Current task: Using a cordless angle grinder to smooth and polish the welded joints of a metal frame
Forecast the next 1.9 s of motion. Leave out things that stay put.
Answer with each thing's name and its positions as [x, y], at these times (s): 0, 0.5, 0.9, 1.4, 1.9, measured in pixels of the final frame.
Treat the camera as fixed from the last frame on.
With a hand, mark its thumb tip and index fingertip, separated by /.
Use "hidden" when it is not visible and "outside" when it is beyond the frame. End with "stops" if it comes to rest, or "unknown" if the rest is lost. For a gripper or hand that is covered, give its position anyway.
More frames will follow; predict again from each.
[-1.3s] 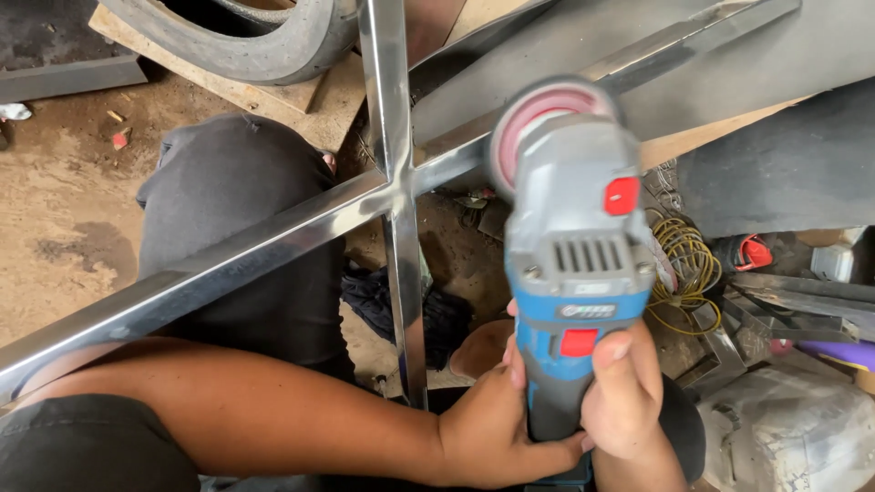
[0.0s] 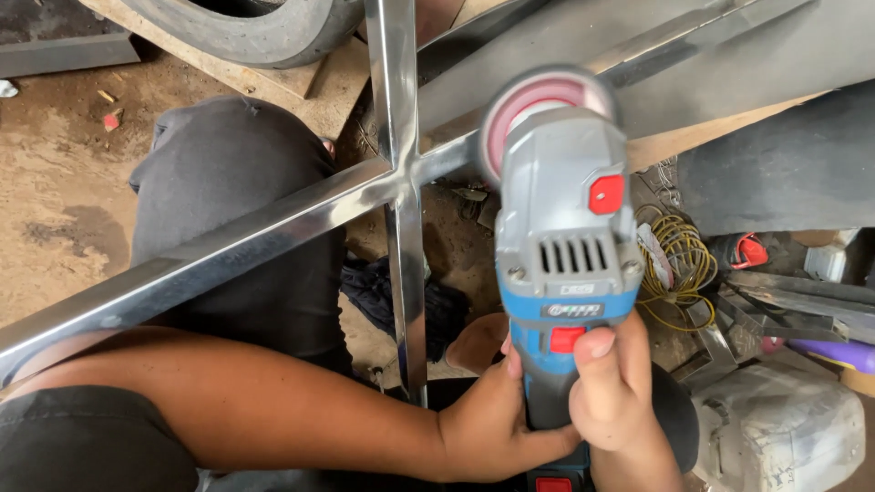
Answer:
blue and gray cordless angle grinder: [565, 260] [577, 254] [560, 259] [543, 267] [526, 279]
left hand: [588, 423]/[586, 337] [597, 422]/[592, 332] [595, 420]/[597, 347] [587, 418]/[592, 357] [588, 417]/[593, 361]
right hand: [596, 340]/[520, 345] [609, 334]/[530, 324] [596, 340]/[534, 311] [576, 346]/[551, 278] [568, 359]/[546, 275]

